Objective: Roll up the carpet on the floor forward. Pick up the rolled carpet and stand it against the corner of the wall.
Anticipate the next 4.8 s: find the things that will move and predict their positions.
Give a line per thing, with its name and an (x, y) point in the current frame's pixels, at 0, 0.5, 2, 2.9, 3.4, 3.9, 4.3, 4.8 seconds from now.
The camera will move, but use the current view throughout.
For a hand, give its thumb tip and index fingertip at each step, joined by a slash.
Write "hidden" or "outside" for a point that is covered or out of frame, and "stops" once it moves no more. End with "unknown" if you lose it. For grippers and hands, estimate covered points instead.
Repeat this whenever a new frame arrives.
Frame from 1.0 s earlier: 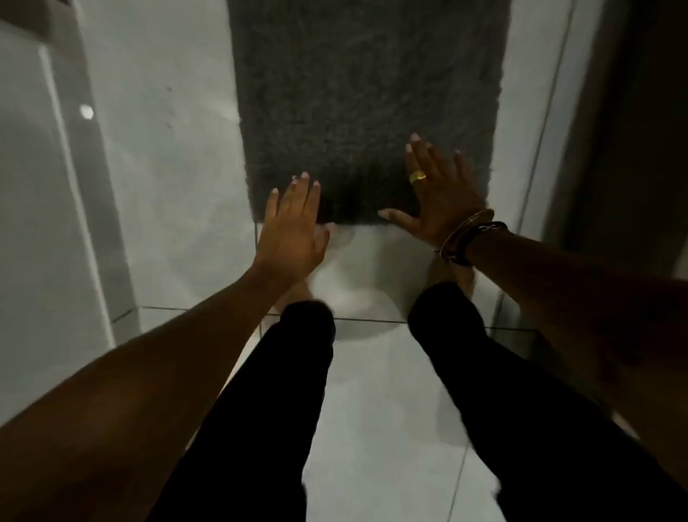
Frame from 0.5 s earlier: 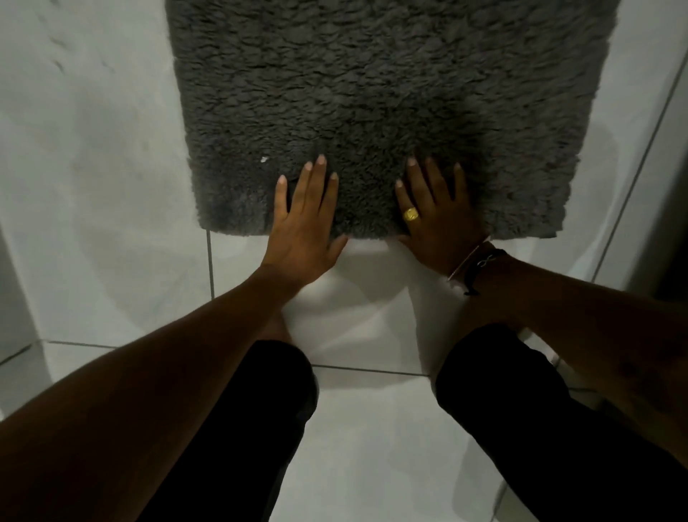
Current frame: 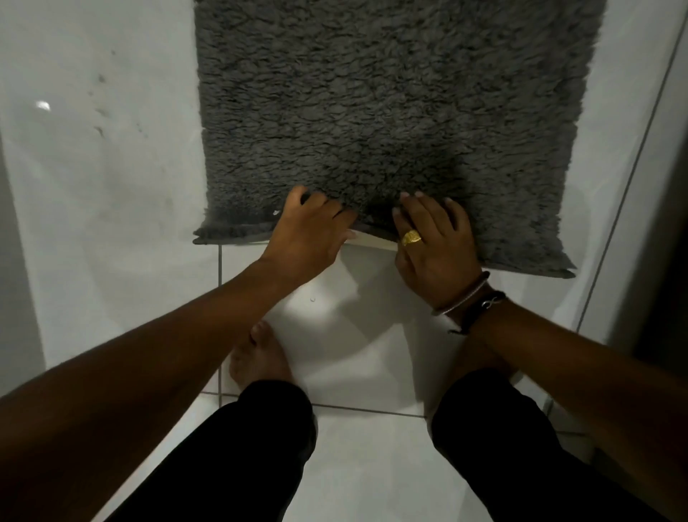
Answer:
gray shaggy carpet with cream backing: (392, 118) (393, 85) outside outside outside hidden hidden hidden
left hand: (343, 228)/(339, 218) (344, 180)/(338, 141) outside outside outside unknown
right hand: (405, 238)/(403, 210) (368, 214)/(368, 145) outside outside outside unknown

